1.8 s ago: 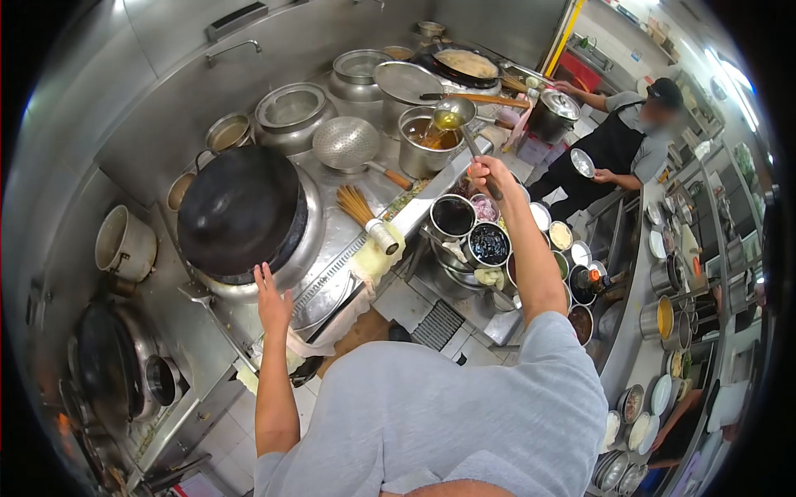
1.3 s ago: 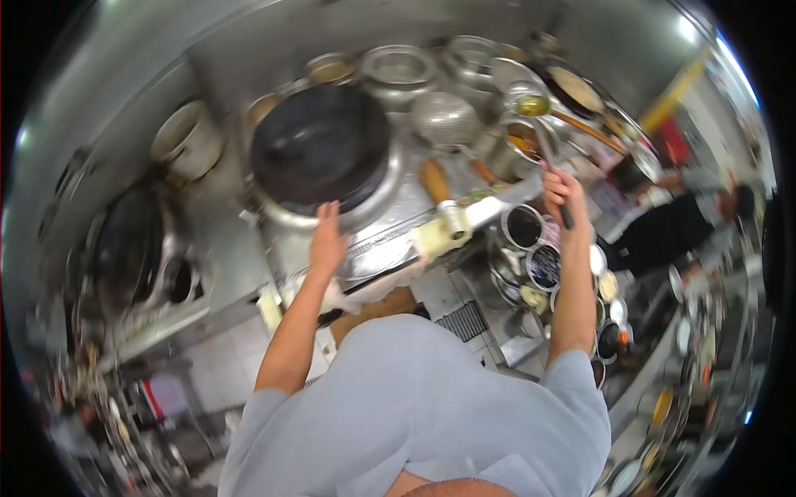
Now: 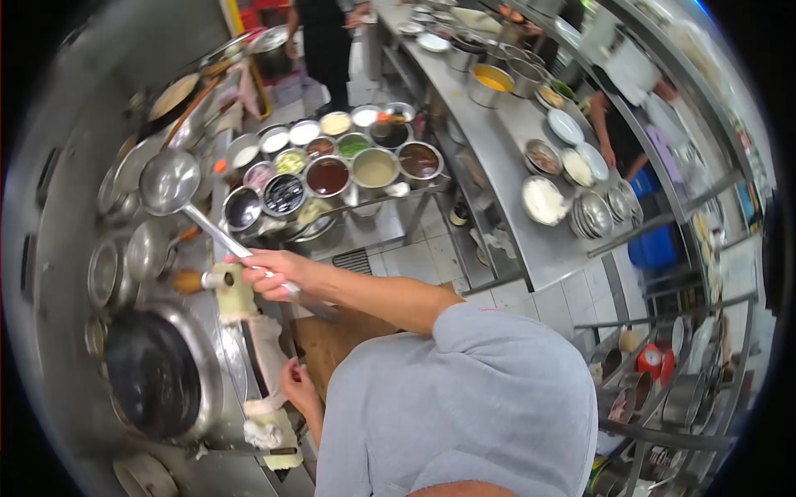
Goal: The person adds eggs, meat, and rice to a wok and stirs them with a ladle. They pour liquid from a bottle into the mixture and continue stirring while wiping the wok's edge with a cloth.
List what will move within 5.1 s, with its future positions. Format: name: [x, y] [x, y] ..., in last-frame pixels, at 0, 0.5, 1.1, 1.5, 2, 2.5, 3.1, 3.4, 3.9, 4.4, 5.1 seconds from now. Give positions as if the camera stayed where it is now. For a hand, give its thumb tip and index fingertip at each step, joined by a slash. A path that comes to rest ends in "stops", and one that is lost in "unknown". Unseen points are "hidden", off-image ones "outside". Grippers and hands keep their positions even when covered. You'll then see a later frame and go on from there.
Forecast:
long steel ladle with wooden handle: [214, 231] [555, 176] [578, 151] [530, 83] [511, 77] [504, 71] [506, 76] [514, 76] [509, 79] [523, 63] [510, 110]
steel bowl for diced meat: [542, 158] [542, 158] [543, 158] [538, 151] [530, 141] [466, 107] [443, 103] [440, 97] [437, 98] [462, 74] [448, 117]
left hand: [300, 368]/[294, 360] [460, 242]/[458, 233] [533, 155]/[527, 159] [540, 139]/[536, 137] [518, 132]/[515, 136] [448, 110]/[449, 115] [425, 109]/[425, 112] [421, 103]/[420, 105] [419, 104]/[418, 106] [452, 76]/[450, 79] [436, 120]/[436, 123]
right hand: [249, 258]/[232, 260] [552, 217]/[547, 206] [575, 173]/[570, 166] [534, 94]/[532, 96] [510, 83]/[511, 85] [499, 78]/[499, 78] [511, 80]/[511, 83] [519, 82]/[519, 86] [518, 86]/[513, 86] [535, 71]/[526, 68] [535, 127]/[521, 124]

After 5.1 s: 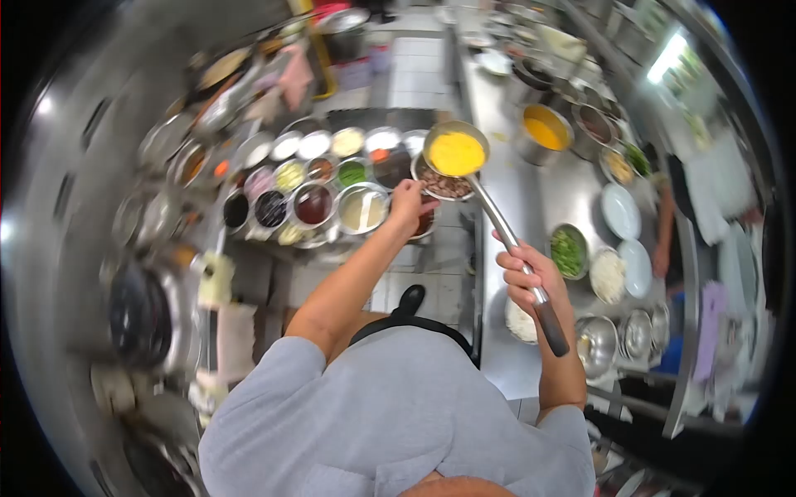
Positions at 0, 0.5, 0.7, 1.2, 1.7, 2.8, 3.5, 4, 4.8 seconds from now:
long steel ladle with wooden handle: [490, 211] [269, 320] [184, 347] [139, 327] [141, 307] [126, 324] [123, 333] [122, 336] [132, 333]
steel bowl for diced meat: [442, 179] [259, 293] [195, 325] [155, 411] [197, 451] [206, 480] [211, 468] [208, 472] [203, 469]
left hand: [423, 180]/[422, 185] [252, 301]/[255, 301] [194, 337]/[197, 338] [166, 428]/[168, 425] [211, 463]/[212, 461] [219, 494]/[221, 491] [224, 484]/[226, 479] [222, 487]/[223, 482] [215, 484]/[216, 480]
right hand: [518, 248]/[499, 236] [294, 329]/[284, 329] [205, 348]/[197, 353] [148, 336]/[149, 330] [179, 309]/[169, 299] [147, 321]/[137, 314] [130, 315]/[124, 316] [132, 323]/[125, 319] [145, 319]/[140, 310]

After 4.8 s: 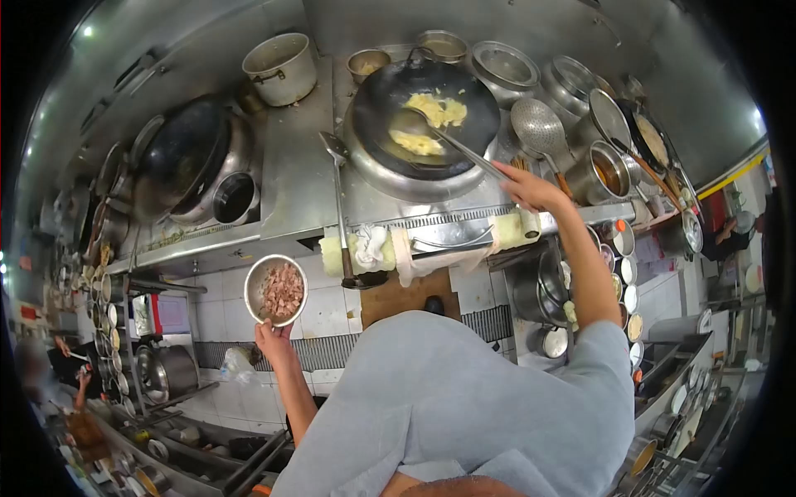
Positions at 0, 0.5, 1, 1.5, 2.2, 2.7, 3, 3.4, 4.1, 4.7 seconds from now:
long steel ladle with wooden handle: [458, 147] [456, 132] [469, 132] [460, 145] [466, 240] [495, 243] [491, 312] [536, 239] [527, 314] [496, 286]
black wok: [425, 118] [425, 118] [425, 118] [425, 118] [441, 175] [446, 205] [453, 211] stops
steel bowl for diced meat: [276, 291] [299, 280] [309, 276] [323, 294] [326, 335] [329, 352] [344, 366] [365, 383] [440, 244] [452, 198]
left hand: [266, 319]/[269, 314] [282, 310]/[285, 307] [289, 304]/[293, 307] [305, 327]/[309, 329] [307, 346]/[310, 352] [310, 359]/[313, 361] [323, 376]/[327, 371] [336, 395]/[340, 388] [410, 223]/[402, 225] [434, 190]/[435, 183]
right hand: [503, 187]/[497, 164] [490, 174]/[486, 150] [483, 178]/[485, 158] [456, 170]/[439, 175] [473, 251]/[467, 261] [498, 275]/[511, 245] [511, 329]/[511, 296] [524, 269]/[535, 241] [520, 356]/[533, 326] [482, 331]/[500, 301]

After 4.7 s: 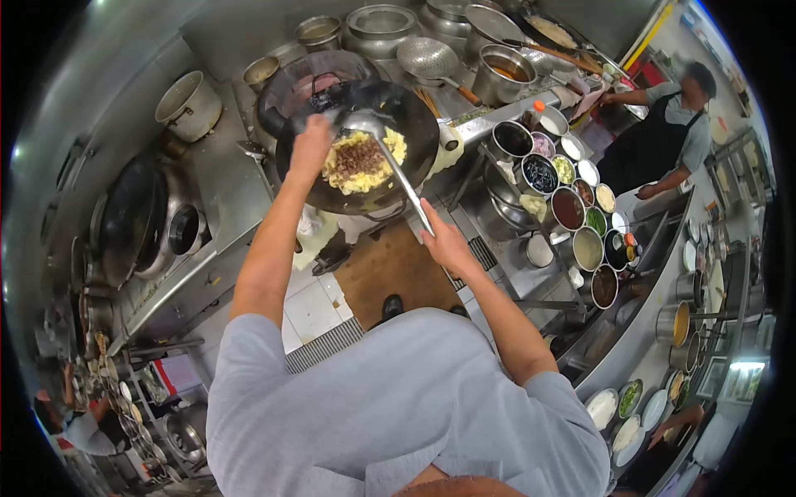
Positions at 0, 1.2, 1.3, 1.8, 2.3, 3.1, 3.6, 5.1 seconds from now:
long steel ladle with wooden handle: [398, 174] hidden hidden hidden hidden [472, 195] [416, 175] [385, 178]
steel bowl for diced meat: [333, 124] [614, 346] [658, 350] [692, 354] stops
larger steel rice bowl: [602, 409] [602, 409] [602, 409] [602, 409] [602, 409] [600, 297] [314, 159] [257, 121]
left hand: [325, 131]/[324, 126] [650, 341]/[644, 345] [684, 346]/[679, 346] [618, 350]/[607, 352] [605, 378]/[600, 375] [572, 279]/[566, 277] [280, 181]/[278, 192] [230, 140]/[227, 148]
right hand: [424, 235]/[427, 200] [597, 447]/[608, 442] [588, 455]/[599, 451] [607, 433]/[614, 429] [612, 441]/[619, 436] [614, 337]/[619, 327] [447, 224]/[451, 199] [439, 233]/[430, 205]

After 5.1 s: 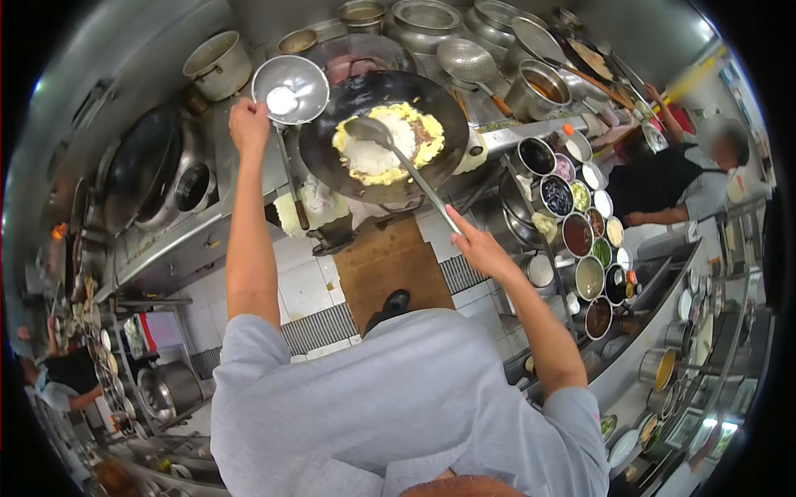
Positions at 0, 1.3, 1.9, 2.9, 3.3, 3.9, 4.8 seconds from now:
long steel ladle with wooden handle: [410, 170] [462, 201] [462, 201] [462, 201] [462, 201] [474, 154] [421, 162]
larger steel rice bowl: [290, 89] [565, 235] [610, 362] [635, 388] stops
smaller steel rice bowl: [595, 465] [595, 465] [595, 466] [651, 314] [519, 156] [341, 98] [285, 74]
left hand: [259, 104]/[254, 111] [546, 208]/[541, 206] [618, 349]/[615, 347] [631, 306]/[624, 306] [462, 171]/[459, 178] [319, 96]/[315, 97] [253, 81]/[245, 87]
right hand: [454, 235]/[449, 206] [583, 376]/[592, 367] [582, 464]/[577, 464] [630, 336]/[633, 332] [502, 234]/[513, 205] [488, 241]/[496, 213] [465, 221]/[457, 192]

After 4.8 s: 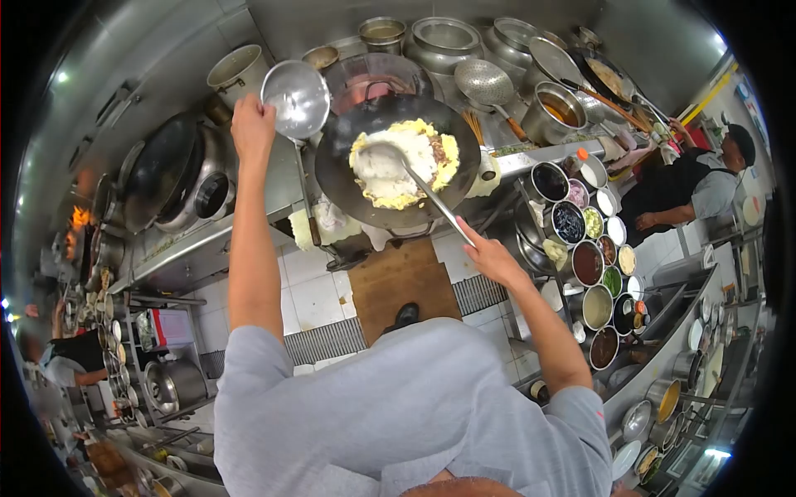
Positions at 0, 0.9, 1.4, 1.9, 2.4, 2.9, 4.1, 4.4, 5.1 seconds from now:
long steel ladle with wooden handle: [425, 189] [431, 162] [447, 204] [441, 206] [441, 206] [441, 206] [441, 206] [441, 206] [356, 193]
smaller steel rice bowl: [295, 99] [280, 130] [413, 104] [616, 331] [617, 414] [630, 414] [645, 418] hidden hidden
dark sauce bottle with orange cap: [633, 308] [633, 308] [633, 308] [633, 308] [633, 308] [633, 308] [626, 302] [672, 284] [447, 137]
left hand: [266, 104]/[258, 109] [250, 142]/[243, 149] [366, 101]/[358, 105] [603, 295]/[599, 292] [623, 391]/[620, 387] [636, 394]/[633, 391] [392, 374]/[390, 375] [433, 299]/[436, 298] [354, 262]/[365, 251]
right hand: [468, 249]/[461, 219] [467, 221]/[461, 189] [488, 254]/[491, 231] [591, 449]/[600, 453] [581, 466]/[587, 469] [608, 456]/[614, 458] [618, 295]/[634, 297] [664, 277]/[682, 282] [461, 150]/[459, 129]

